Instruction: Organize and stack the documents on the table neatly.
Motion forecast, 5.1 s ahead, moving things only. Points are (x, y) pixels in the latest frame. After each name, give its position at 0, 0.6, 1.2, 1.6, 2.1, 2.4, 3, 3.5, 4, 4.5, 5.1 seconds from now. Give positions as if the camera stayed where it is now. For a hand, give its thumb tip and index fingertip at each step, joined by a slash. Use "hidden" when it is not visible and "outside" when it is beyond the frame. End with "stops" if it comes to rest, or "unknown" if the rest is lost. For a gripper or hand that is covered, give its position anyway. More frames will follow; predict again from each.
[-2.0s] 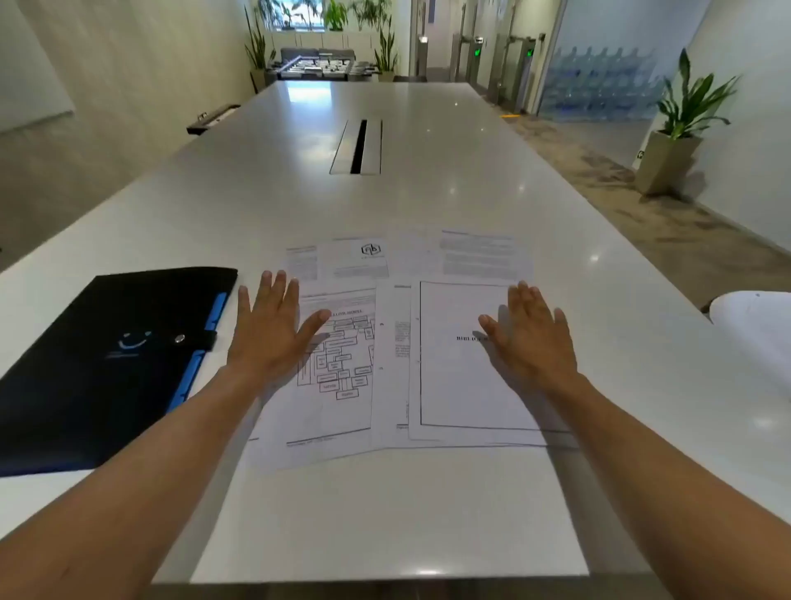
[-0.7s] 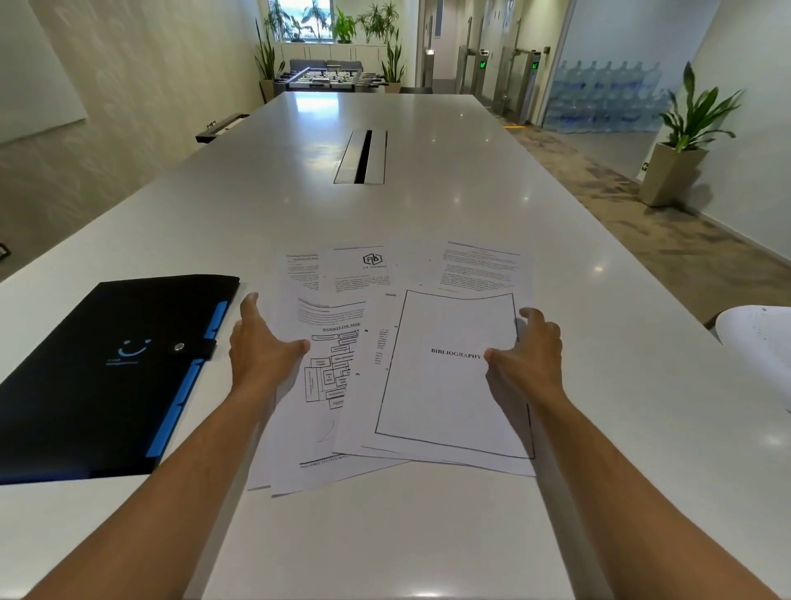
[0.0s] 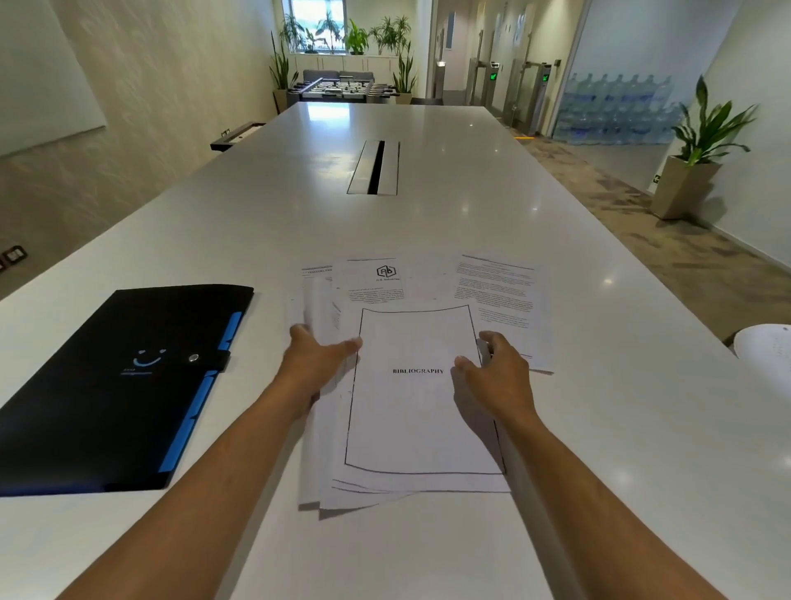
stack of white printed documents: (410, 384) (401, 382) (406, 307) (439, 227) (435, 277) (442, 256) (438, 273) (414, 232) (450, 254) (433, 286) (426, 309)
left hand: (361, 339)/(318, 328) (363, 358)/(336, 335) (373, 281)/(359, 227) (379, 227)/(336, 167) (385, 244)/(364, 221) (373, 222)/(360, 199) (389, 299)/(375, 268) (374, 274)/(356, 247) (352, 267)/(346, 254) (343, 266)/(330, 238) (341, 331)/(324, 301)
right hand: (460, 358)/(482, 331) (454, 348)/(470, 333) (459, 314)/(447, 304) (492, 252)/(498, 227) (482, 295)/(489, 266) (493, 279)/(511, 245) (472, 324)/(493, 288) (483, 332)/(500, 313) (513, 309)/(525, 287) (516, 296)/(520, 270) (496, 343)/(496, 332)

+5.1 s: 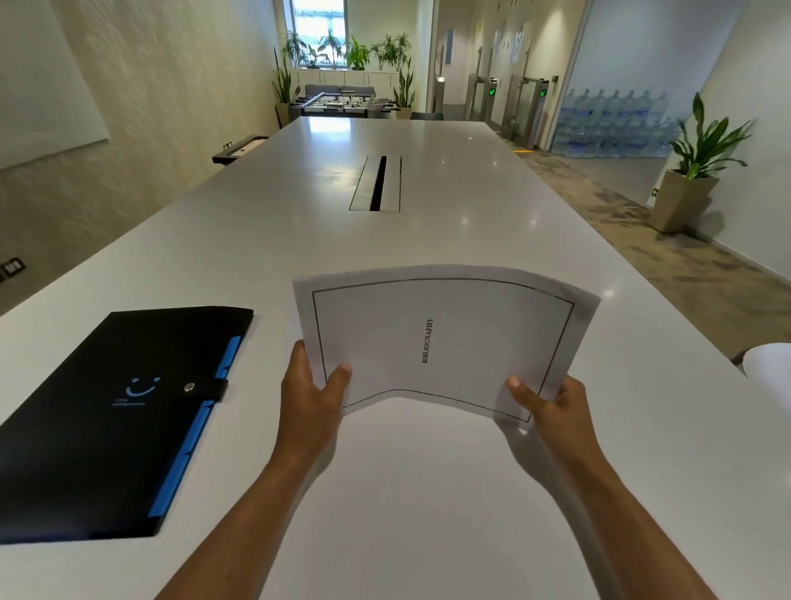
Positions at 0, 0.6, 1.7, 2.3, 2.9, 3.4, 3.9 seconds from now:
stack of white printed documents: (435, 339) (447, 282) (493, 343) (462, 337) (431, 340) (409, 351) (411, 352)
left hand: (346, 362)/(328, 330) (367, 326)/(364, 303) (358, 312)/(342, 301) (327, 316)/(292, 306) (347, 304)/(316, 303) (379, 317)/(336, 297) (383, 319)/(372, 294)
right hand: (509, 375)/(508, 364) (495, 355)/(506, 331) (545, 337)/(547, 323) (551, 335)/(569, 325) (497, 317)/(494, 308) (462, 326)/(462, 313) (464, 332)/(477, 323)

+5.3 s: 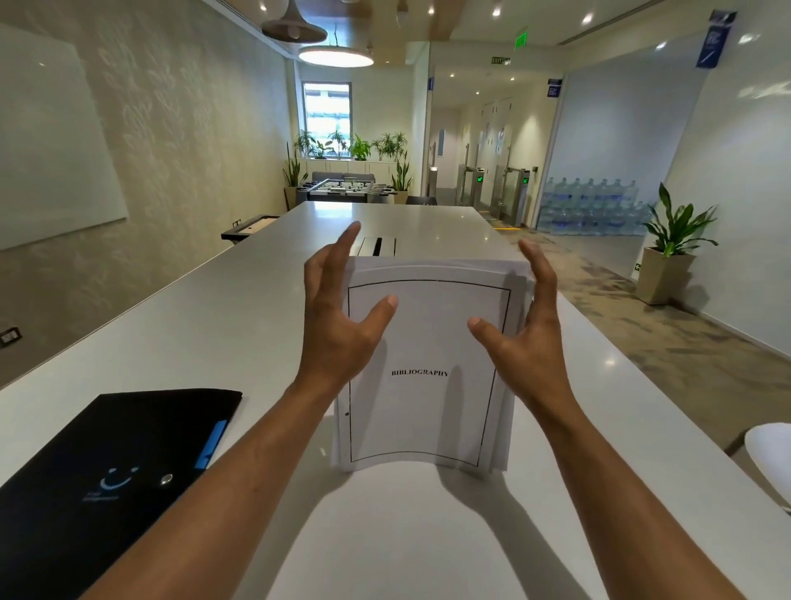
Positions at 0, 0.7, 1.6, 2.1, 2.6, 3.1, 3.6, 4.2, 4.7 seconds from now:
stack of white printed documents: (420, 369) (422, 365) (424, 340) (422, 347) (426, 350) (419, 327) (425, 366) (413, 385) (408, 384)
left hand: (392, 294)/(352, 226) (374, 317)/(334, 270) (365, 349)/(361, 326) (371, 362)/(371, 341) (382, 396)/(378, 380) (405, 389)/(401, 376) (343, 345)/(294, 313) (347, 378)/(308, 343) (347, 367)/(323, 313)
right hand: (470, 318)/(523, 240) (483, 327)/(522, 271) (479, 349)/(486, 325) (468, 383)/(471, 363) (461, 425)/(462, 396) (455, 409)/(471, 381) (504, 392)/(507, 363) (485, 392)/(524, 349) (489, 383)/(501, 331)

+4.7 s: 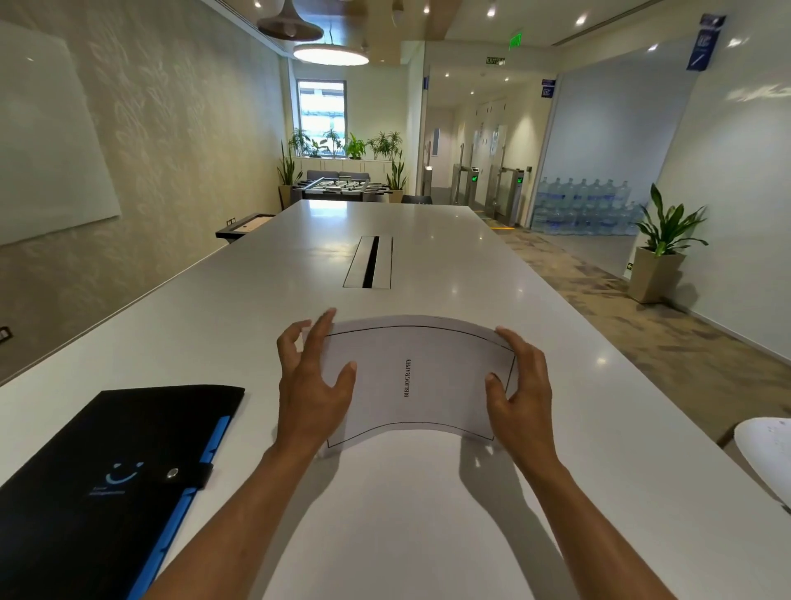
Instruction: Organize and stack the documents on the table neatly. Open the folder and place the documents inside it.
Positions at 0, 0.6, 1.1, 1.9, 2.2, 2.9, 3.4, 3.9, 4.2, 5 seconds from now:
stack of white printed documents: (413, 377) (415, 380) (424, 367) (401, 333) (416, 341) (420, 366) (418, 385) (410, 429) (410, 439) (409, 440)
black folder with blue dividers: (111, 485) (111, 485) (111, 485) (111, 485) (111, 485) (111, 485) (111, 485) (111, 485) (111, 485) (80, 503)
left hand: (353, 361)/(329, 308) (329, 378)/(302, 334) (322, 357)/(325, 337) (355, 346)/(328, 331) (364, 326)/(356, 311) (370, 382)/(362, 364) (365, 378)/(352, 363) (366, 421)/(347, 396) (365, 433)/(348, 400) (222, 427)/(225, 403)
right hand: (491, 376)/(503, 326) (502, 387)/(516, 348) (515, 379)/(515, 359) (453, 415)/(465, 384) (481, 374)/(509, 334) (466, 406)/(470, 387) (474, 414)/(476, 387) (466, 447)/(463, 417) (465, 452)/(469, 443) (344, 421)/(362, 409)

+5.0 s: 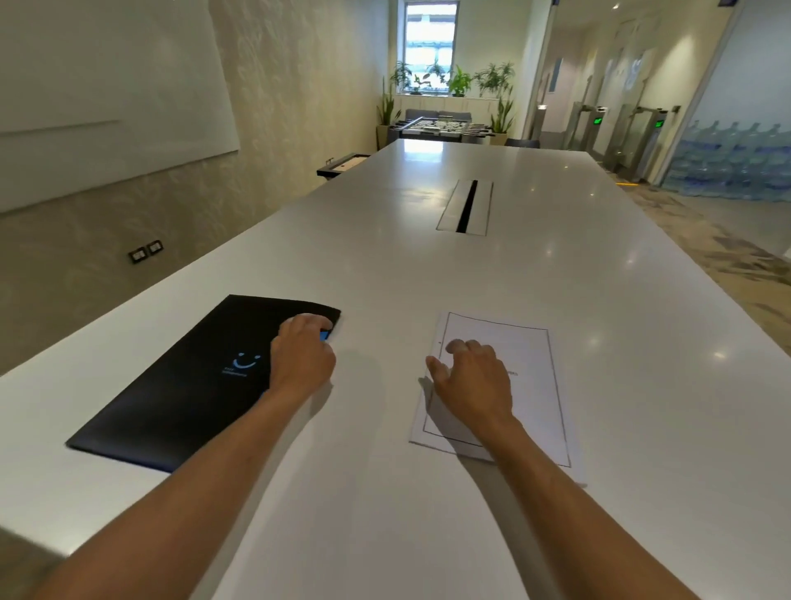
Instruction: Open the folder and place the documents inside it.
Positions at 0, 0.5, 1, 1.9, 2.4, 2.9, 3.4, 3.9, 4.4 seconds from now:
black folder with blue dividers: (216, 377) (223, 385) (294, 374) (293, 374) (297, 374) (305, 363) (328, 345) (341, 343) (354, 344)
left hand: (322, 339)/(326, 320) (260, 376)/(257, 349) (333, 359)/(334, 348) (360, 365)/(338, 341) (372, 380)/(378, 353) (352, 319)/(354, 305) (381, 342)/(329, 276) (345, 306)/(346, 265) (369, 314)/(374, 322)
right hand: (432, 354)/(450, 347) (324, 381)/(334, 371) (349, 363)/(367, 361) (375, 349)/(382, 326) (397, 355)/(396, 352) (407, 351)/(404, 342) (412, 327)/(409, 320) (430, 326)/(426, 315) (439, 332)/(459, 317)

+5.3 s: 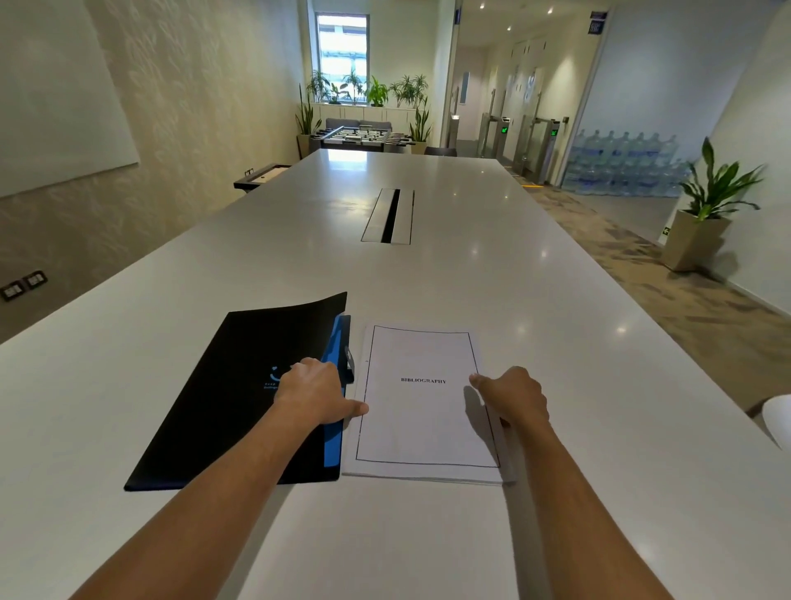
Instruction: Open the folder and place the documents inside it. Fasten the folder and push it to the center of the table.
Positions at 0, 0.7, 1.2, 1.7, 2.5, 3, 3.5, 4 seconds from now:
stack of white printed documents: (424, 396) (426, 398) (435, 335) (390, 376) (406, 473) hidden hidden hidden
black folder with blue dividers: (257, 396) (259, 397) (262, 394) (285, 391) (346, 401) stops
left hand: (367, 404)/(319, 381) (367, 408)/(321, 393) (318, 369)/(319, 370) (346, 363)/(347, 363) (415, 364)/(417, 350) (418, 396)/(408, 385) (406, 395)/(411, 375) (409, 395)/(412, 381)
right hand: (475, 378)/(496, 393) (472, 401)/(475, 389) (482, 345)/(491, 324) (430, 371)/(428, 346) (399, 384)/(402, 371) (429, 387)/(437, 359) (413, 393)/(410, 377) (410, 398)/(410, 377)

